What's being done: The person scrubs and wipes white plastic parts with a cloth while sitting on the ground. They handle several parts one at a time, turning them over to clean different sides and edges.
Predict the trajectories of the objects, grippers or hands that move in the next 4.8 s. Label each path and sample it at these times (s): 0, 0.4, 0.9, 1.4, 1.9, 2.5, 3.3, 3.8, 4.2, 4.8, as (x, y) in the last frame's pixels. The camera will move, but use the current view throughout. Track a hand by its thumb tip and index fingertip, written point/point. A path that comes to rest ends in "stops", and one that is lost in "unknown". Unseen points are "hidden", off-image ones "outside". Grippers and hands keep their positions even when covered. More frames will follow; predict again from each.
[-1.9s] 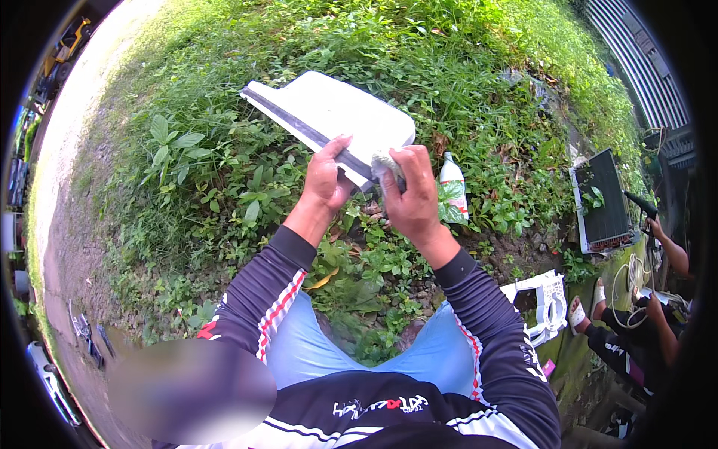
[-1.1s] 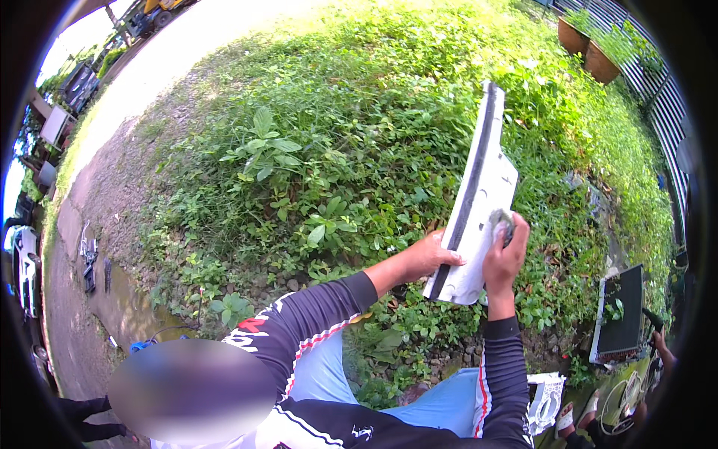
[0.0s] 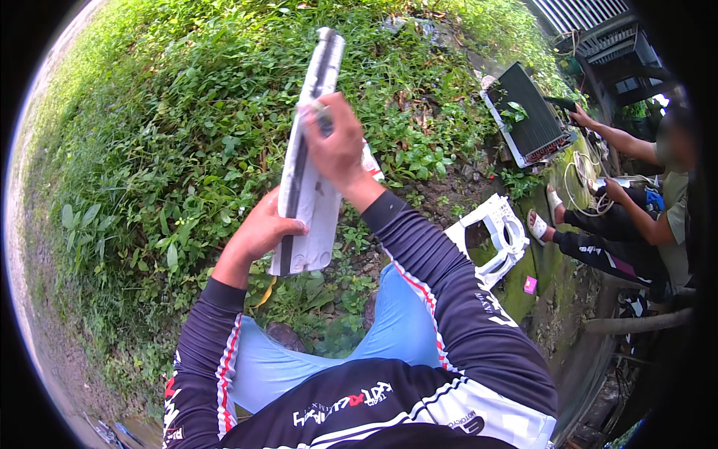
flat white foam tray with black strip: (310, 168) (308, 158) (285, 169) (274, 169) (269, 194) (228, 157) (384, 133) (540, 301) (511, 308) (485, 307)
green-gray cleaning cloth: (319, 116) (341, 96) (341, 103) (293, 115) (269, 135) (285, 163) (430, 175) (523, 332) (500, 331) (427, 345)
left hand: (305, 229)/(308, 189) (295, 225)/(296, 183) (268, 188)/(269, 162) (301, 188)/(248, 137) (233, 156)/(262, 148) (199, 153)/(204, 150) (320, 187)/(321, 167) (234, 157)/(236, 151) (234, 157)/(237, 151) (223, 155)/(227, 149)
right hand: (303, 111)/(315, 107) (330, 91)/(343, 93) (346, 95)/(346, 94) (290, 110)/(278, 113) (267, 160)/(258, 133) (263, 150)/(285, 123) (412, 173)/(425, 145) (525, 326)/(539, 324) (498, 334)/(507, 323) (424, 339)/(427, 331)

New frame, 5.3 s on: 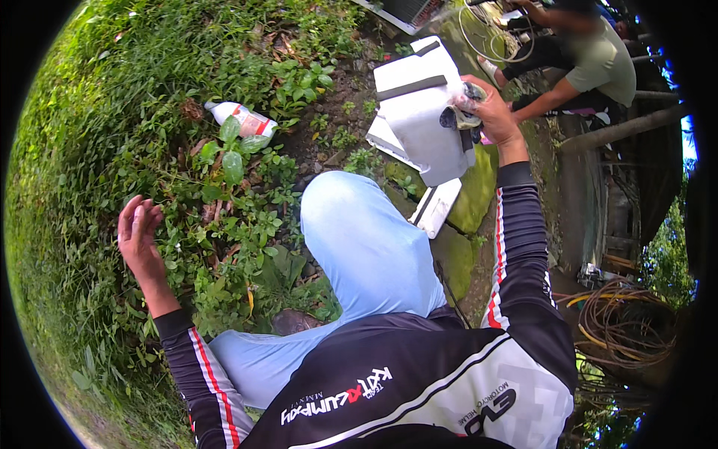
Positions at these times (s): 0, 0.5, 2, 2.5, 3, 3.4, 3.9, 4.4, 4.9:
bulky white molded foam housing: (424, 110) (99, 211) (158, 211) (132, 211) (145, 205) (102, 222) (115, 214) (116, 222) (105, 230)
green-gray cleaning cloth: (466, 103) (103, 164) (135, 202) (153, 159) (131, 127) (150, 188) (137, 192) (142, 185) (144, 168)
left hand: (137, 210)/(137, 196) (137, 208)/(129, 193) (176, 206)/(158, 181) (159, 221)/(143, 199) (168, 218)/(150, 197) (94, 236)/(102, 207) (90, 247)/(91, 225) (86, 260)/(86, 229) (90, 268)/(91, 237)
right hand: (454, 98)/(448, 84) (111, 173)/(94, 142) (142, 198)/(117, 190) (147, 158)/(133, 141) (129, 144)/(122, 117) (148, 197)/(140, 176) (138, 193)/(119, 167) (144, 196)/(141, 171) (143, 166)/(140, 146)

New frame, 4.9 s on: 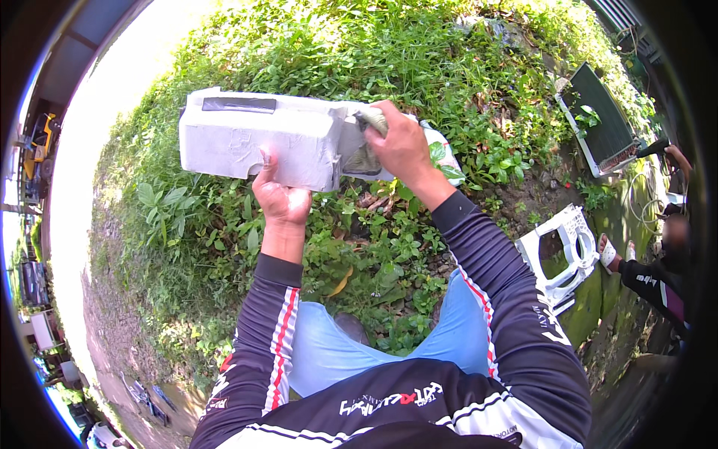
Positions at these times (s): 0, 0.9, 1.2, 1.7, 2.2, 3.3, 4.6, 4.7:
bulky white molded foam housing: (297, 140) (293, 158) (287, 149) (286, 155) (351, 161) (351, 199) (373, 195) (369, 198)
green-gray cleaning cloth: (366, 130) (331, 172) (338, 169) (402, 118) (395, 135) (363, 156) (386, 104) (377, 120)
left hand: (259, 150)/(276, 132) (258, 172)/(263, 155) (251, 162)/(253, 145) (242, 177)/(255, 156) (355, 179)/(305, 128) (368, 170)/(314, 128) (392, 179)/(349, 124) (390, 187)/(357, 129)
right hand: (366, 128)/(374, 112) (338, 164)/(335, 142) (349, 161)/(346, 141) (385, 116)/(404, 88) (391, 154)/(367, 99) (367, 158)/(347, 146) (368, 109)/(365, 90) (364, 122)/(356, 102)

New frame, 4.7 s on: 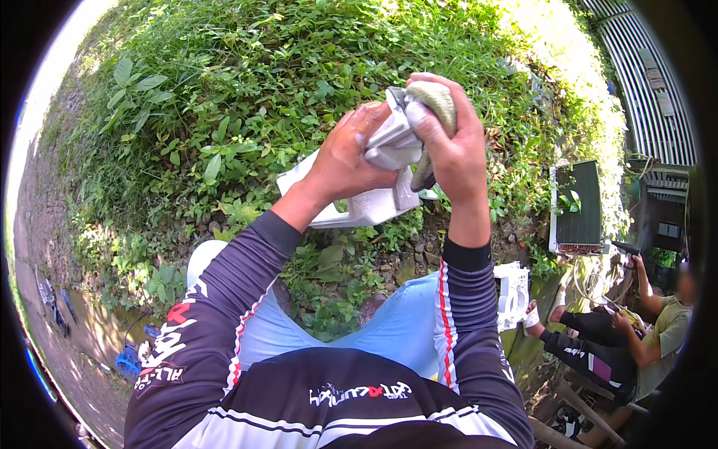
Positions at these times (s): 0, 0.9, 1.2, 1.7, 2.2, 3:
bulky white molded foam housing: (370, 180) (366, 188) (361, 189) (358, 145) (370, 114) (356, 120)
green-gray cleaning cloth: (431, 114) (432, 125) (420, 125) (425, 124) (423, 132) (358, 115)
left hand: (394, 179)/(397, 108) (383, 196)/(399, 137) (385, 188)/(399, 122) (372, 143)/(353, 73) (377, 119)/(334, 54) (317, 111)/(322, 68)
right hand: (417, 108)/(419, 85) (434, 130)/(428, 108) (423, 122)/(424, 105) (432, 120)/(445, 100) (445, 109)/(436, 93) (354, 136)/(367, 111)

